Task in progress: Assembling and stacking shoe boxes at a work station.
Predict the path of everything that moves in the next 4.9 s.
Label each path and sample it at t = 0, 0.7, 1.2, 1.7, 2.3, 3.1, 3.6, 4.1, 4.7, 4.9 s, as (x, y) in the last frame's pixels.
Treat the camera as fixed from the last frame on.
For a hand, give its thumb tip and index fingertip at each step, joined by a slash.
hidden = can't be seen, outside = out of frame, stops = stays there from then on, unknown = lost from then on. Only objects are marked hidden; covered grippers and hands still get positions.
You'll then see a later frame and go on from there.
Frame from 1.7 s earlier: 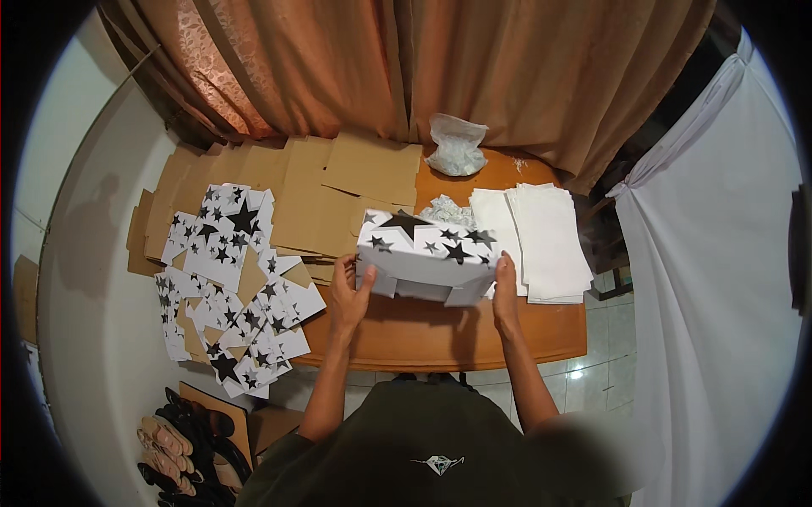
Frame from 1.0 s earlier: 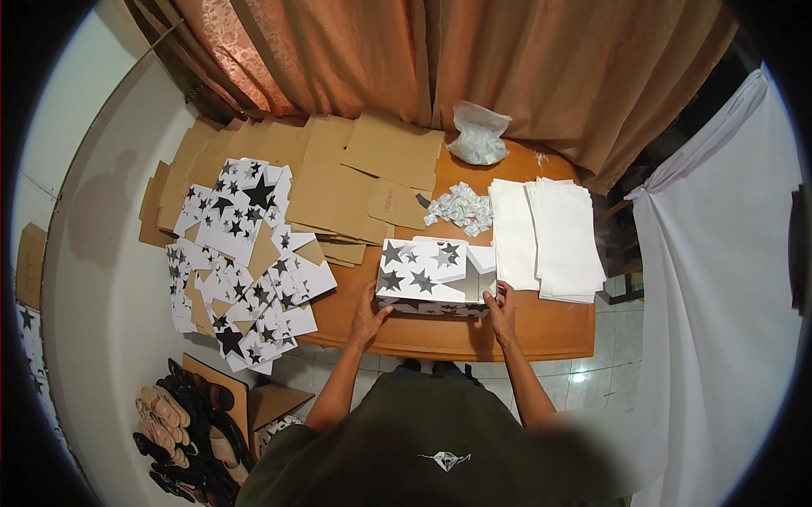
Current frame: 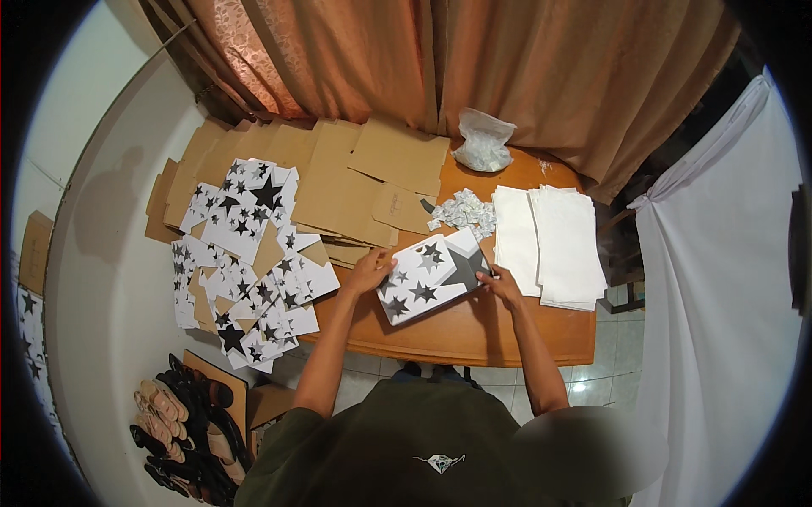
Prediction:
left hand: (397, 264)/(387, 251) (416, 275)/(394, 241) (453, 318)/(413, 291) (398, 288)/(405, 255) (399, 281)/(396, 261) (402, 236)/(392, 237) (380, 274)/(385, 278) (398, 287)/(386, 264) (410, 307)/(410, 298) (414, 310)/(413, 308)
right hand: (477, 271)/(479, 270) (432, 313)/(450, 286) (486, 281)/(481, 265) (466, 307)/(489, 275) (480, 293)/(488, 272) (481, 249)/(493, 242) (500, 287)/(498, 285) (484, 285)/(492, 278) (465, 309)/(471, 297) (457, 314)/(459, 310)

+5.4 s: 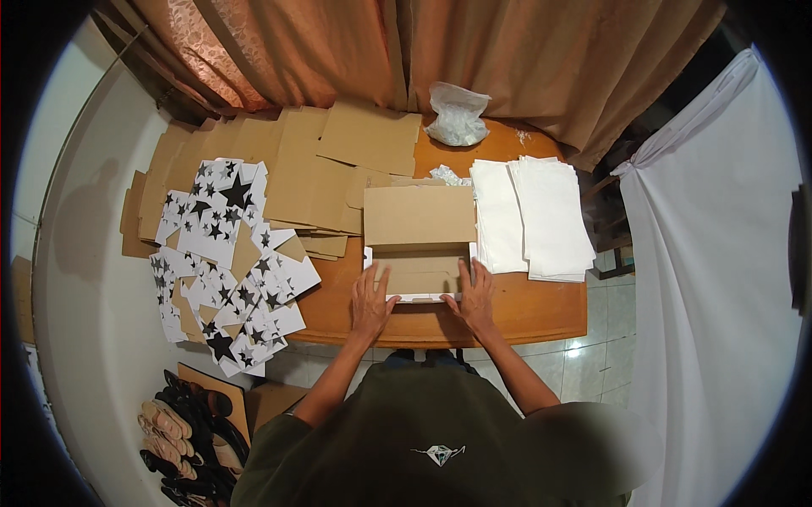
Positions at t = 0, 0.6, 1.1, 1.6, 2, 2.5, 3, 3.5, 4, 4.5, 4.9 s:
white tissue paper sheet: (553, 215) (553, 215) (553, 215) (553, 215) (553, 215) (547, 218) (551, 216) (560, 215) (564, 203) (565, 205) (566, 193)
left hand: (399, 296)/(388, 274) (391, 291)/(370, 267) (470, 262)/(458, 238) (531, 250)/(517, 234) (528, 233)/(515, 223) (522, 240)/(510, 218) (518, 228)/(509, 215) (528, 213)/(524, 198) (539, 175)/(524, 158) (535, 193)/(527, 175) (547, 209)/(535, 195)
right hand: (445, 294)/(459, 267) (449, 290)/(474, 263) (532, 275)/(551, 262) (568, 260)/(578, 247) (565, 242)/(573, 228) (556, 243)/(570, 227) (554, 241)/(565, 228) (562, 246)/(570, 234) (558, 238)/(550, 244) (538, 239)/(547, 230) (568, 217)/(533, 226)

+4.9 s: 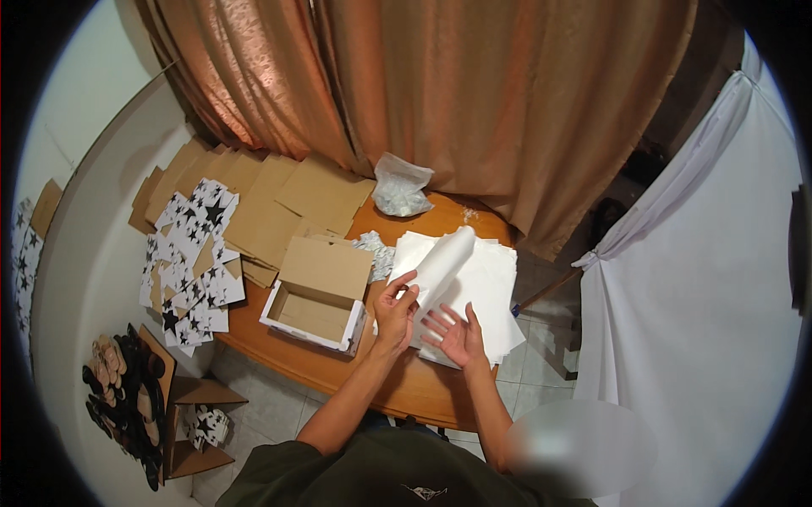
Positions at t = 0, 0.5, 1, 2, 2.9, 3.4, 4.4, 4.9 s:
white tissue paper sheet: (438, 273) (384, 293) (314, 296) (315, 304) (330, 324) (331, 328) (314, 326) (315, 327)
left hand: (417, 287)/(412, 271) (338, 316)/(333, 297) (252, 290)/(284, 288) (275, 294)/(269, 279) (316, 336)/(331, 311) (310, 328)/(332, 316) (292, 328)/(314, 314) (292, 328)/(316, 309)
right hand: (470, 303)/(437, 306) (412, 284)/(409, 270) (335, 279)/(334, 269) (359, 308)/(370, 292) (346, 324)/(348, 317) (347, 331)/(345, 315) (335, 327)/(334, 315) (336, 329)/(334, 315)

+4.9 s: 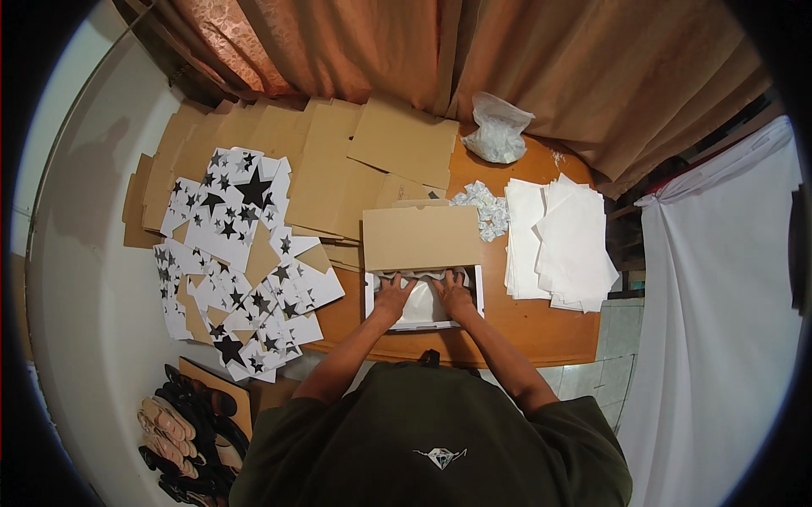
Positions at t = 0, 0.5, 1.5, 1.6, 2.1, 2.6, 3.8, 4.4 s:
small silica gel packet: hidden hidden hidden hidden (483, 239) (481, 240) (427, 292) (417, 278)
left hand: (391, 308)/(414, 279) (389, 305)/(408, 280) (504, 283)/(492, 262) (502, 280)/(488, 262) (474, 250)/(462, 240) (476, 247)/(470, 241) (420, 290)/(419, 287) (415, 288)/(409, 271)
right hand: (443, 296)/(432, 279) (436, 297)/(428, 281) (515, 277)/(518, 257) (512, 274)/(514, 255) (489, 243)/(487, 231) (483, 243)/(485, 235) (428, 288)/(426, 281) (425, 285)/(429, 274)

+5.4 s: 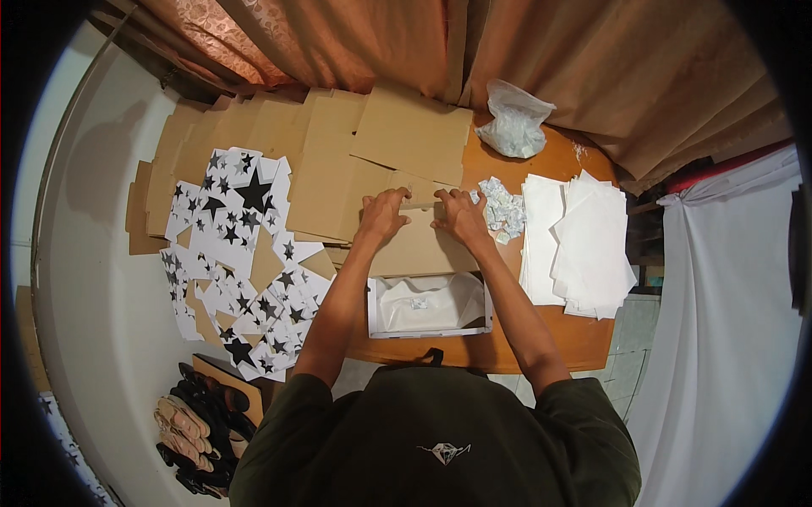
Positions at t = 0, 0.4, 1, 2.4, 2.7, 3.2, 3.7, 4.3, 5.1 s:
white shoe box with black stars: (428, 284) (428, 294) (428, 319) (430, 302) stops
left hand: (406, 221)/(406, 197) (409, 241)/(406, 224) (416, 319)/(413, 304) (421, 327)/(423, 317) (423, 327)/(426, 315) (423, 329)/(425, 318) (424, 326)/(425, 314) (424, 326)/(426, 314) (469, 332)/(462, 331)
right hand: (435, 225)/(439, 196) (440, 237)/(446, 223) (445, 316)/(449, 306) (440, 328)/(440, 318) (441, 328)/(439, 318) (442, 333)/(436, 323) (438, 334)/(431, 324) (441, 329)/(437, 320) (481, 268)/(477, 252)

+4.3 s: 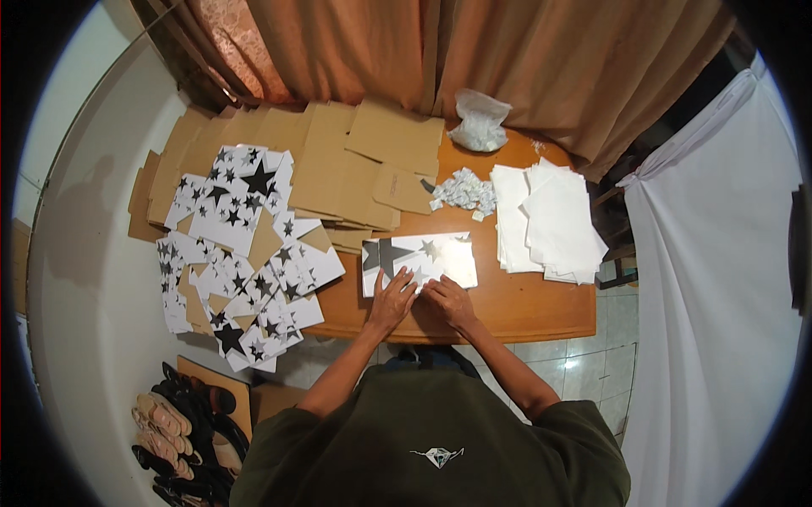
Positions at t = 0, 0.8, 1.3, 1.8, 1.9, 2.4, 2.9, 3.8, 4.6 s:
white shoe box with black stars: (419, 264) (415, 268) (408, 272) (430, 298) (427, 312) (401, 475) outside hidden hidden
left hand: (415, 297)/(416, 285) (459, 297)/(452, 296) (465, 294)/(429, 301) (458, 331)/(427, 339) (457, 346)/(424, 357) (446, 482)/outside unknown
right hand: (432, 298)/(427, 288) (463, 240)/(457, 230) (462, 255)/(452, 240) (474, 287)/(459, 259) (473, 299)/(456, 270) (449, 425)/(427, 421) outside unknown

